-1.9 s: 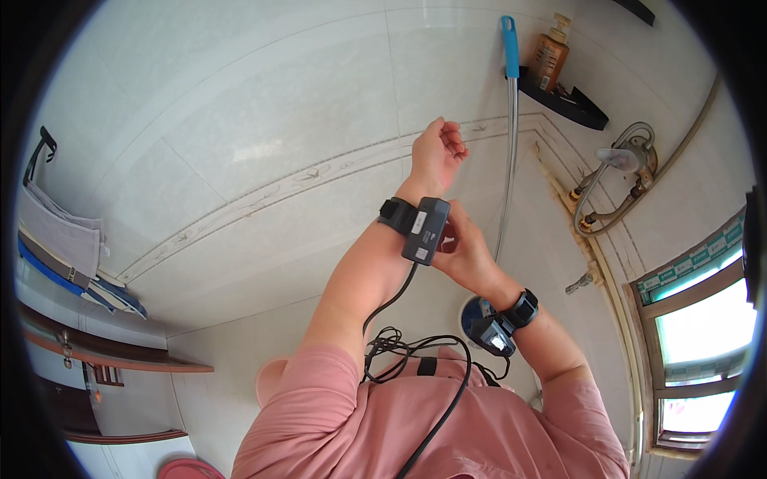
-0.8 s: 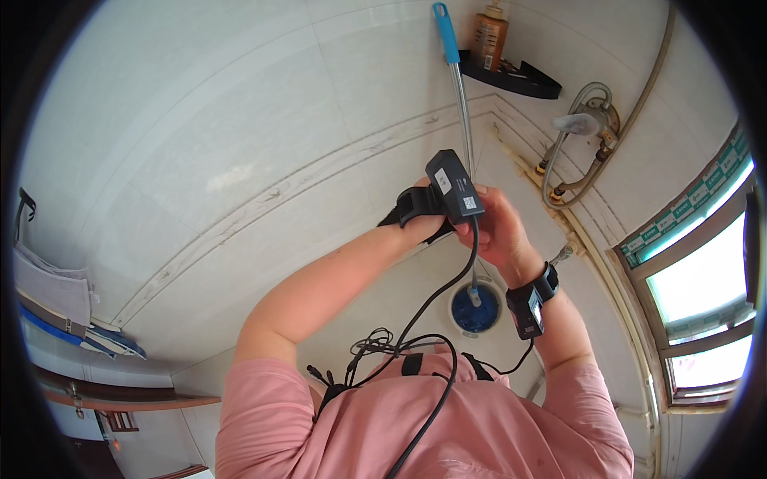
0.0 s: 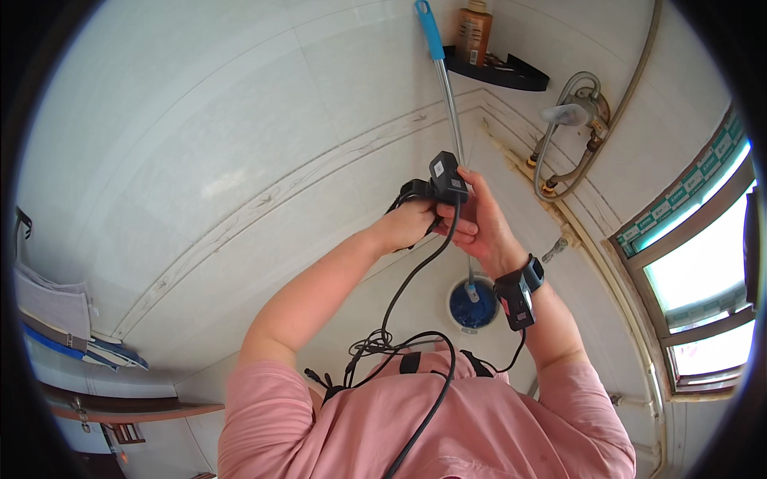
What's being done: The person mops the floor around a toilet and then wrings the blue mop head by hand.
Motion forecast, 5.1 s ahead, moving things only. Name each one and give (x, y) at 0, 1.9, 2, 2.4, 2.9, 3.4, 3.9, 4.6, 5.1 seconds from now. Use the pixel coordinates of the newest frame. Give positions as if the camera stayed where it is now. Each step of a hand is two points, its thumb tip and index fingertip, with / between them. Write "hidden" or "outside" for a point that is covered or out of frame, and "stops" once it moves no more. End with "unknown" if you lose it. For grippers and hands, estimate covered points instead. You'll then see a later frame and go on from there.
left hand: (443, 213)/(455, 211) (396, 208)/(397, 180) (389, 204)/(390, 177) (382, 221)/(394, 176) (397, 193)/(343, 129) (417, 144)/(410, 118) (383, 122)/(390, 114) (380, 137)/(384, 134) (381, 128)/(387, 126)
right hand: (464, 170)/(452, 199) (421, 231)/(410, 234) (419, 234)/(408, 234) (410, 274)/(401, 263) (405, 299)/(386, 270) (377, 317)/(360, 285) (383, 295)/(364, 279) (398, 305)/(382, 294) (397, 300)/(383, 291)

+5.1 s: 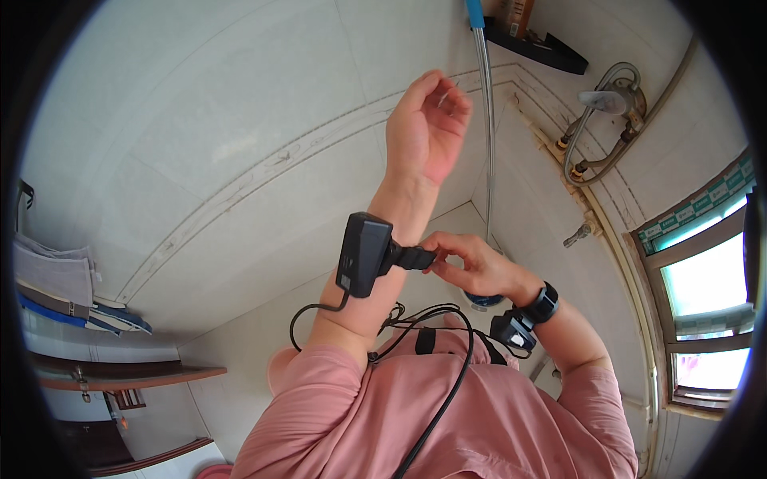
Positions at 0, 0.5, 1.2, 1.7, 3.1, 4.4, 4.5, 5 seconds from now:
left hand: (433, 79)/(440, 77) (448, 100)/(453, 99) (515, 175)/(519, 185) (455, 113)/(460, 118) (460, 139)/(464, 141) (488, 133)/(490, 132) (521, 126)/(525, 126) (444, 191)/(438, 191)
right hand: (434, 268)/(420, 257) (426, 254)/(423, 243) (562, 154)/(550, 153) (442, 263)/(443, 241) (452, 256)/(456, 246) (581, 255)/(577, 255) (577, 248)/(573, 249) (549, 251)/(544, 257)

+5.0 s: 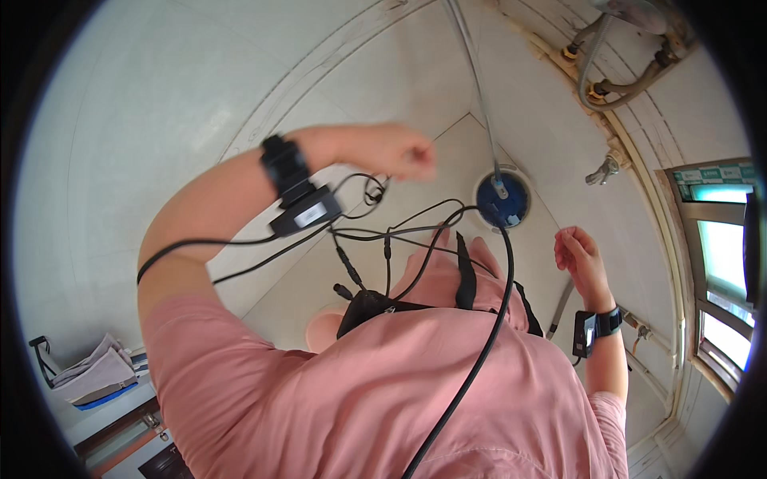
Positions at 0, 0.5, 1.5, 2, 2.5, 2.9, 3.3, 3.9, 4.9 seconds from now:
blue string mop with metal handle: (482, 96) (482, 96) (482, 96) (482, 96) (482, 96) (482, 96) (490, 47) (443, 213) (423, 283)
left hand: (410, 199)/(406, 187) (317, 313)/(337, 302) (323, 218)/(323, 209) outside outside (470, 7)/outside (496, 71)/(494, 66) (399, 248)/(389, 241) (326, 338)/(325, 334)
right hand: (569, 238)/(562, 245) (543, 263)/(539, 272) (535, 282)/(531, 285) (518, 182)/(513, 194) (506, 159)/(500, 169) (518, 155)/(512, 158) (515, 202)/(508, 206) (480, 195)/(469, 200) (428, 256)/(430, 261)

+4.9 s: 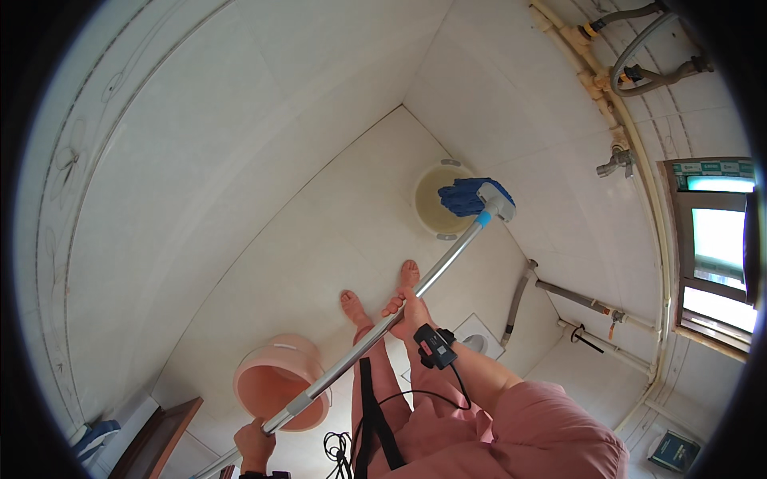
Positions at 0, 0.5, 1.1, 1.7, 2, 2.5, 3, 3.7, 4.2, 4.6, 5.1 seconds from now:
blue string mop with metal handle: (386, 323) (403, 273) (430, 234) (422, 242) (410, 253) (425, 244) (450, 248) (496, 336) (497, 407) (495, 415) (488, 380)
left hand: (269, 431)/(265, 425) (313, 388)/(300, 375) (380, 323)/(354, 309) (356, 349)/(334, 341) (314, 362)/(289, 341) (288, 351)/(277, 334) (287, 347)/(283, 327) (433, 368)/(449, 346) (519, 422)/(532, 404) (542, 421)/(551, 406) (572, 423)/(587, 406)
right hand: (398, 289)/(403, 296) (414, 242)/(416, 250) (429, 224)/(431, 229) (441, 207)/(438, 213) (437, 214)/(435, 224) (458, 204)/(457, 212) (483, 204)/(480, 211) (525, 323)/(521, 327) (512, 400)/(509, 405) (503, 415)/(500, 418) (507, 399)/(505, 400)

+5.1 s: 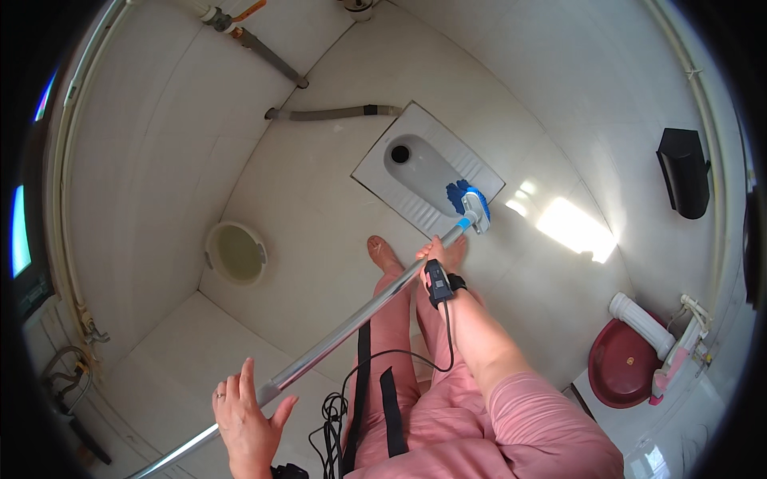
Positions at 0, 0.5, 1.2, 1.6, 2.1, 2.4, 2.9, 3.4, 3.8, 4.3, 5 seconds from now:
blue string mop with metal handle: (366, 314) (461, 237) (476, 227) (472, 224) (473, 229) (478, 233) (481, 232) (483, 273) (482, 259) (474, 221) (474, 219)
left hand: (297, 394)/(253, 360) (482, 219)/(460, 220) (479, 222)/(477, 230) (478, 228)/(478, 236) (483, 239)/(481, 244) (443, 200)/(459, 216) (459, 196)/(471, 200) unknown
right hand: (434, 234)/(429, 247) (443, 244)/(438, 256) (476, 241)/(468, 255) (504, 204)/(487, 220) (488, 201)/(472, 208) (492, 208)/(473, 212) (496, 223)/(478, 227) (502, 207)/(483, 210) (501, 181)/(486, 183) (458, 159)/(456, 163) (447, 163)/(446, 168)

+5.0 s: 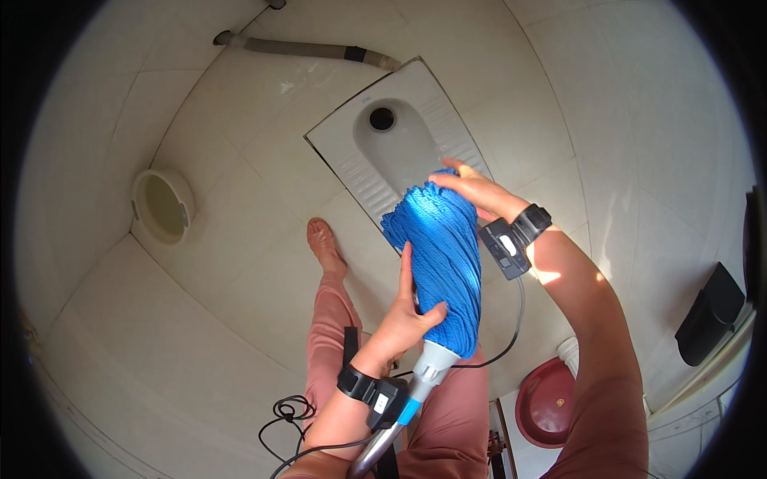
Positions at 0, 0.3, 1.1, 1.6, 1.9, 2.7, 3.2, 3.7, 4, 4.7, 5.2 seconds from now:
blue string mop with metal handle: (446, 305) (403, 324) (395, 332) (440, 318) (446, 319) (417, 328) (431, 348) (432, 360) (425, 348) (399, 363) (398, 364)
left hand: (445, 306)/(408, 245) (388, 314)/(389, 289) (379, 321)/(388, 303) (436, 325)/(413, 270) (438, 319)/(399, 265) (385, 353)/(400, 325) (395, 360)/(424, 328) (432, 359)/(411, 291) (422, 348)/(395, 287) (381, 352)/(425, 318) (340, 352)/(423, 360)
right hand: (437, 180)/(432, 182) (461, 150)/(419, 169) (497, 224)/(445, 213) (440, 209)/(438, 217) (436, 223)/(447, 217) (493, 236)/(455, 220) (502, 197)/(475, 181) (415, 220)/(406, 229) (405, 228)/(406, 235) (429, 180)/(412, 168) (458, 269)/(464, 261)

